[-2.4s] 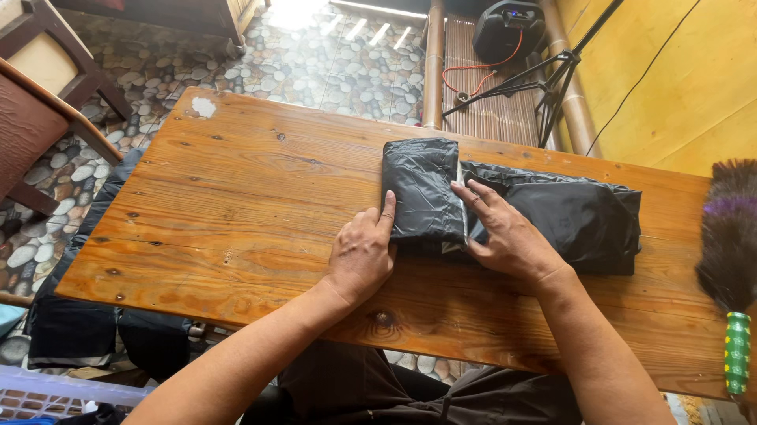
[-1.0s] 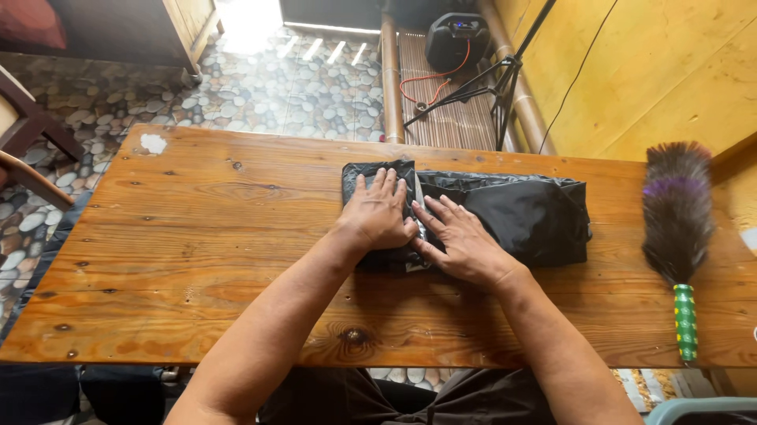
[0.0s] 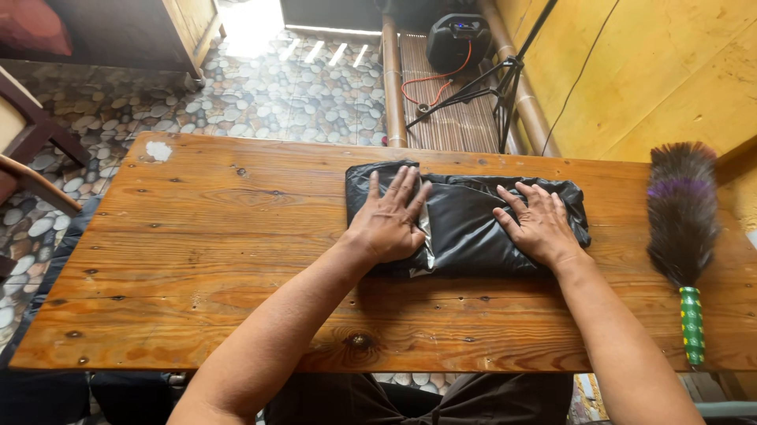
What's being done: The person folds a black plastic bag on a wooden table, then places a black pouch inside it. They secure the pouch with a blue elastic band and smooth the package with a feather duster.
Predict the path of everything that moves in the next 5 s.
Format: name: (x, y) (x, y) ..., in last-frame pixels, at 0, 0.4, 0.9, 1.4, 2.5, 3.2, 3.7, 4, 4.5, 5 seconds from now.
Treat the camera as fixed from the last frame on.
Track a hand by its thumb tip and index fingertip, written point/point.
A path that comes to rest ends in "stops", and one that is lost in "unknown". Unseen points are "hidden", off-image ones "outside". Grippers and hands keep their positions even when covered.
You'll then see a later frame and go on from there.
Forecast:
left hand: (416, 235)/(428, 184) (424, 228)/(433, 200) (426, 231)/(430, 190) (404, 211)/(415, 170) (430, 224)/(444, 204) (437, 238)/(443, 211) stops
right hand: (495, 211)/(498, 190) (500, 208)/(500, 190) (477, 203)/(487, 202) (415, 257)/(420, 250) (505, 225)/(520, 209) (572, 266)/(599, 278) (533, 238)/(540, 252) (509, 231)/(518, 240) (533, 225)/(551, 229) (548, 203)/(601, 166)

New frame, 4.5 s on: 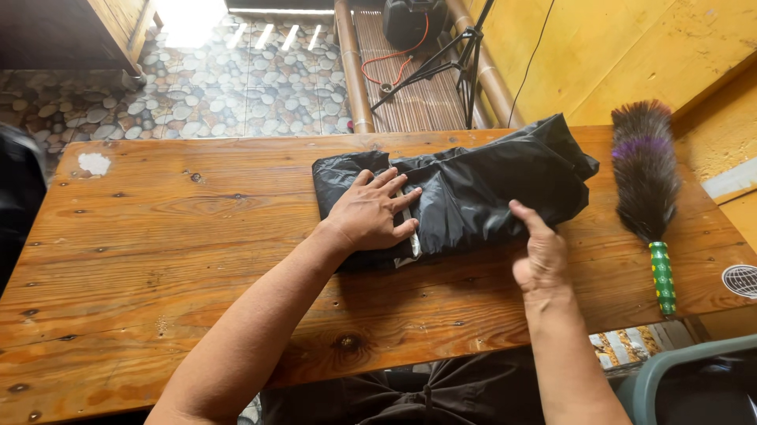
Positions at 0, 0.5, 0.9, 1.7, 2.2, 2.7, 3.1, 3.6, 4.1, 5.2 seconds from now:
folded black plastic bag: (452, 198) (444, 208) (436, 207) (437, 208) (435, 209) (439, 207) (438, 206) (437, 209) (450, 202) (440, 210)
feather duster with green handle: (648, 202) (648, 202) (648, 202) (648, 202) (648, 202) (649, 202) (602, 178) (503, 229) (427, 234) (638, 193)
left hand: (417, 223)/(420, 193) (418, 224)/(419, 194) (417, 230)/(418, 193) (440, 240)/(440, 195) (438, 241)/(445, 190) (440, 242)/(449, 191) (440, 241)/(449, 190) (439, 242)/(447, 191) (428, 214)/(448, 192) (437, 243)/(447, 193)
right hand: (509, 201)/(526, 203) (522, 178)/(570, 134) (509, 180)/(515, 166) (512, 182)/(514, 171) (522, 178)/(523, 166) (624, 219)/(668, 201) (587, 255)/(605, 214) (552, 319)/(548, 270) (530, 332)/(505, 285) (486, 186)/(497, 157)

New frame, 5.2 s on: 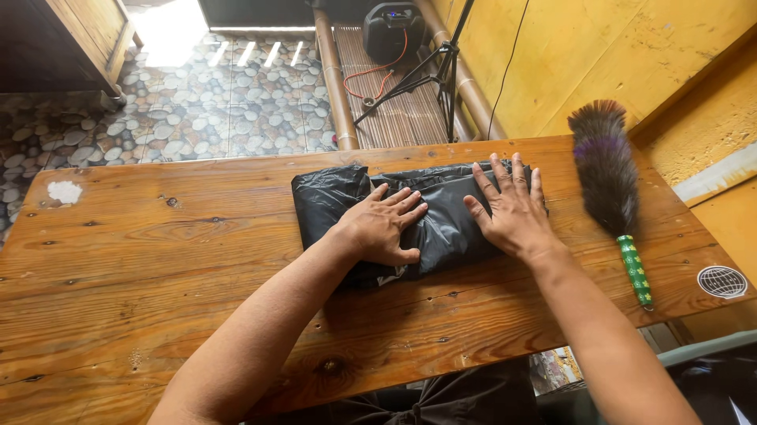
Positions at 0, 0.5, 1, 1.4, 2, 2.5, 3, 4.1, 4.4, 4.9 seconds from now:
folded black plastic bag: (421, 223) (418, 221) (419, 217) (419, 219) (427, 216) (434, 211) (430, 209) (376, 212) (372, 212) (370, 206)
left hand: (419, 257)/(427, 207) (420, 254)/(426, 205) (419, 244)/(408, 225) (418, 248)/(407, 229) (419, 248)/(408, 228) (414, 248)/(408, 226) (419, 268)/(376, 229) (378, 279)/(365, 229) (373, 277)/(359, 219) (362, 264)/(345, 205)
right hand: (464, 198)/(475, 169) (459, 208)/(466, 184) (457, 207)/(465, 183) (518, 193)/(560, 177) (509, 220)/(514, 217) (466, 213)/(480, 216) (460, 208)/(488, 205) (429, 257)/(409, 198) (414, 269)/(392, 199) (419, 246)/(381, 196)

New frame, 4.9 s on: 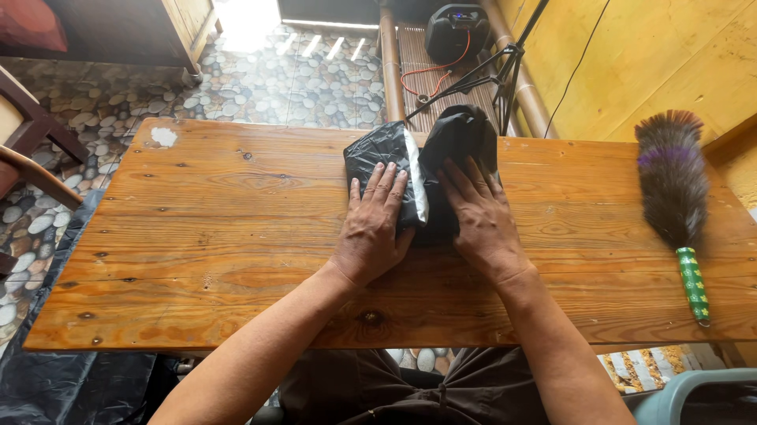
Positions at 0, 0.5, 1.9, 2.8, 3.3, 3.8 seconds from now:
folded black plastic bag: (426, 179) (430, 182) (434, 191) stops
left hand: (410, 233)/(404, 173) (416, 235)/(413, 177) (449, 221)/(423, 203) (446, 217)/(433, 187) (444, 211)/(445, 178) (441, 211)/(445, 176)
right hand: (467, 225)/(437, 171) (437, 245)/(428, 195) (443, 163)/(440, 137) (438, 182)/(435, 163) (477, 156)/(488, 127) (482, 214)/(498, 172)

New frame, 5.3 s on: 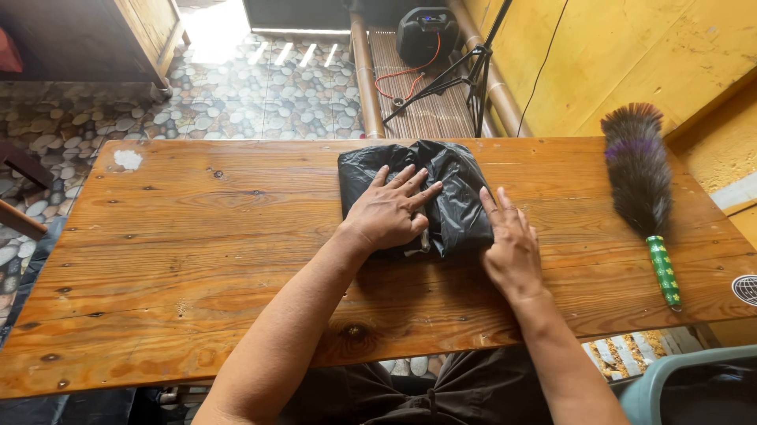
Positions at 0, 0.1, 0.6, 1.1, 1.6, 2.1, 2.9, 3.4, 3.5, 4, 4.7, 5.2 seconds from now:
folded black plastic bag: (418, 198) (418, 199) (416, 198) (421, 200) (421, 199) (413, 200) (419, 197) (424, 194) (424, 192) (425, 192) (399, 188) (383, 187)
left hand: (421, 218)/(442, 186) (421, 219)/(441, 187) (420, 223)/(439, 191) (421, 222)/(437, 193) (421, 221)/(438, 192) (423, 223)/(433, 194) (424, 222)/(430, 187) (424, 222)/(425, 182) (424, 222)/(422, 182) (423, 219)/(414, 177) (403, 180)/(410, 166) (347, 135)/(345, 148)
right hand: (502, 243)/(483, 190) (483, 252)/(472, 195) (438, 201)/(442, 179) (435, 138)/(431, 139) (444, 135)/(444, 121) (432, 175)/(426, 159) (471, 185)/(497, 173) (471, 200)/(486, 199) (470, 202)/(487, 200) (449, 221)/(473, 209) (412, 232)/(440, 190) (412, 246)/(401, 194)

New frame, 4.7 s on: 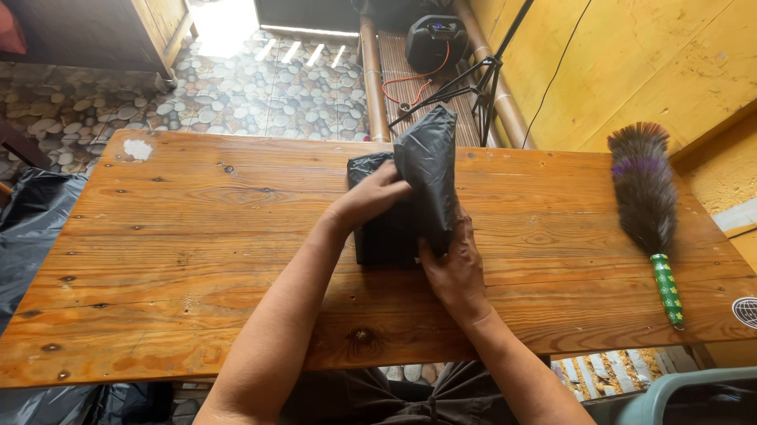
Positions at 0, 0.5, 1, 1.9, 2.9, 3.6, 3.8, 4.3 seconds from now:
folded black plastic bag: (410, 195) (395, 193) (393, 199) (439, 193) (464, 196) (458, 223) (452, 236) (427, 248)
left hand: (416, 187)/(422, 173) (362, 139)/(357, 152) (380, 146)/(340, 164) (419, 145)/(413, 145) (463, 222)/(425, 180) (473, 249)/(438, 196) (472, 254)/(443, 204) (455, 271)/(441, 213)
right hand: (422, 239)/(452, 199) (422, 253)/(415, 201) (428, 258)/(390, 220) (422, 224)/(448, 195) (469, 229)/(510, 112) (490, 193)/(486, 168) (490, 182)/(495, 202) (446, 282)/(452, 210)

